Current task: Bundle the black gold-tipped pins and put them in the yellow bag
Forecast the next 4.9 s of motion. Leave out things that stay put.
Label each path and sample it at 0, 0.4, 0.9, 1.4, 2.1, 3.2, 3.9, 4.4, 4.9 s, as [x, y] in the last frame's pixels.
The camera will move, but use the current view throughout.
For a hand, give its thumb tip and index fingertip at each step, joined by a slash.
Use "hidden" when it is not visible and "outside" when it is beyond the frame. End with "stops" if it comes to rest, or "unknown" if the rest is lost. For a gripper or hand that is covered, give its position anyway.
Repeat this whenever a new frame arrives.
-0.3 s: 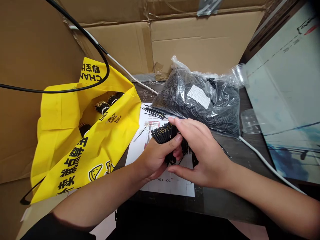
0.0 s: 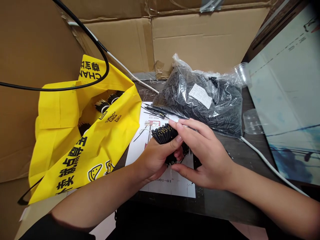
bundle of black gold-tipped pins: [165, 135] [164, 134] [164, 134] [165, 134] [165, 134] [166, 138] [167, 139] [150, 122] [152, 124]
left hand: [186, 135]/[180, 145] [183, 133]/[178, 144] [186, 136]/[180, 142] [185, 134]/[180, 141] [184, 135]/[178, 145] [186, 140]/[180, 149] [187, 143]/[177, 155] [167, 120]/[160, 129] [170, 121]/[163, 129]
right hand: [174, 166]/[175, 125] [172, 163]/[175, 126] [173, 160]/[174, 127] [173, 161]/[176, 126] [168, 163]/[176, 123] [173, 166]/[190, 126] [182, 155]/[180, 129] [200, 135]/[198, 135] [202, 134]/[200, 138]

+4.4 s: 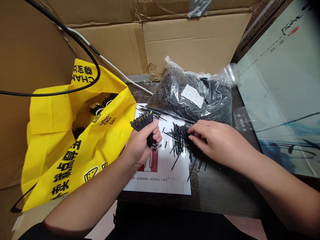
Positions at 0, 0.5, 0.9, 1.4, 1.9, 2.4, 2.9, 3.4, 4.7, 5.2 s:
bundle of black gold-tipped pins: [143, 123] [146, 125] [148, 126] [149, 126] [159, 134] [162, 139] [160, 138] [161, 136] [167, 140] hidden
single black gold-tipped pin: hidden hidden hidden [188, 138] [185, 154] [176, 142] [174, 138] [174, 131] hidden hidden
left hand: [159, 120]/[154, 130] [163, 122]/[156, 130] [165, 124]/[158, 130] [167, 125]/[159, 132] [177, 137]/[173, 146] [178, 143]/[172, 158] [177, 151]/[169, 154] [177, 140]/[166, 155] [182, 145]/[173, 157] unknown
right hand: [193, 133]/[191, 134] [194, 133]/[193, 136] [203, 137]/[201, 137] [198, 140]/[198, 142] [201, 151]/[204, 157] [182, 138]/[188, 146] [182, 134]/[183, 136] [180, 138]/[175, 130] [185, 138]/[180, 129] [158, 174]/[157, 144]

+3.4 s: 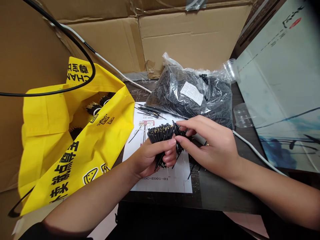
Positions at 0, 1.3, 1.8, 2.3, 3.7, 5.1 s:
bundle of black gold-tipped pins: [161, 135] [167, 139] hidden hidden [140, 127] [154, 138]
single black gold-tipped pin: hidden hidden hidden hidden [167, 133] [174, 142]
left hand: [177, 139]/[167, 154] [182, 144]/[174, 157] unknown
right hand: [180, 136]/[176, 129] [185, 137]/[180, 128] [158, 173]/[157, 143] [157, 162]/[156, 136] [174, 144]/[176, 147] [180, 133]/[179, 132]

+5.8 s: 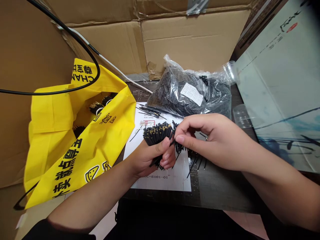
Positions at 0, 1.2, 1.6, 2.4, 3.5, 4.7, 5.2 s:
bundle of black gold-tipped pins: [158, 135] [162, 136] [155, 130] [148, 130] [147, 130] [155, 136] [158, 138]
single black gold-tipped pin: [171, 143] [174, 133] hidden hidden hidden hidden hidden
left hand: [171, 137]/[165, 159] [176, 137]/[170, 153] [170, 131]/[166, 146] [162, 126]/[162, 140] [163, 127]/[161, 138] [169, 133]/[167, 148] [176, 138]/[168, 156]
right hand: [177, 137]/[178, 143] [177, 132]/[178, 137] [166, 149]/[168, 146] [156, 163]/[155, 157] [189, 143]/[185, 136] [166, 182]/[161, 178] [193, 145]/[191, 147]

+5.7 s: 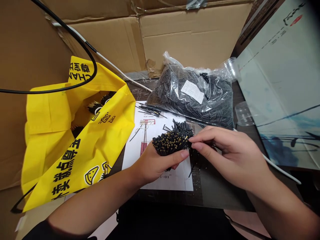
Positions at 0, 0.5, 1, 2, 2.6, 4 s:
bundle of black gold-tipped pins: [170, 143] [169, 142] [167, 139] [164, 143] [161, 140] [173, 142]
single black gold-tipped pin: [186, 141] [187, 147] [186, 145] [184, 142] [182, 151] [189, 143]
left hand: [189, 151]/[176, 164] [188, 149]/[176, 160] [185, 145]/[173, 159] [186, 146]/[177, 159] [183, 144]/[174, 155] [186, 146]/[181, 159]
right hand: [196, 143]/[192, 143] [192, 145]/[190, 147] [197, 146]/[191, 147] [188, 146]/[188, 141] [190, 146]/[188, 146] [187, 151]/[190, 153]

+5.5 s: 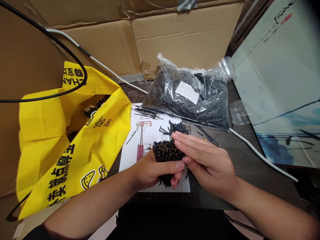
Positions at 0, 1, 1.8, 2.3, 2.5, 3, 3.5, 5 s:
bundle of black gold-tipped pins: [167, 152] [168, 162] [171, 164] [171, 165] [166, 156] [157, 160] hidden [149, 161]
left hand: [186, 163]/[177, 178] [178, 166]/[179, 156] [179, 167]/[181, 153] [184, 172]/[182, 153] [185, 168]/[173, 157] [173, 165]/[171, 157] [164, 142]/[150, 125] [167, 163]/[159, 158]
right hand: [184, 157]/[174, 142] [186, 171]/[178, 162] [187, 169]/[181, 167] [181, 176]/[179, 165] [171, 175]/[172, 156] [159, 182]/[160, 161] [122, 185]/[120, 152] [151, 155]/[148, 134]

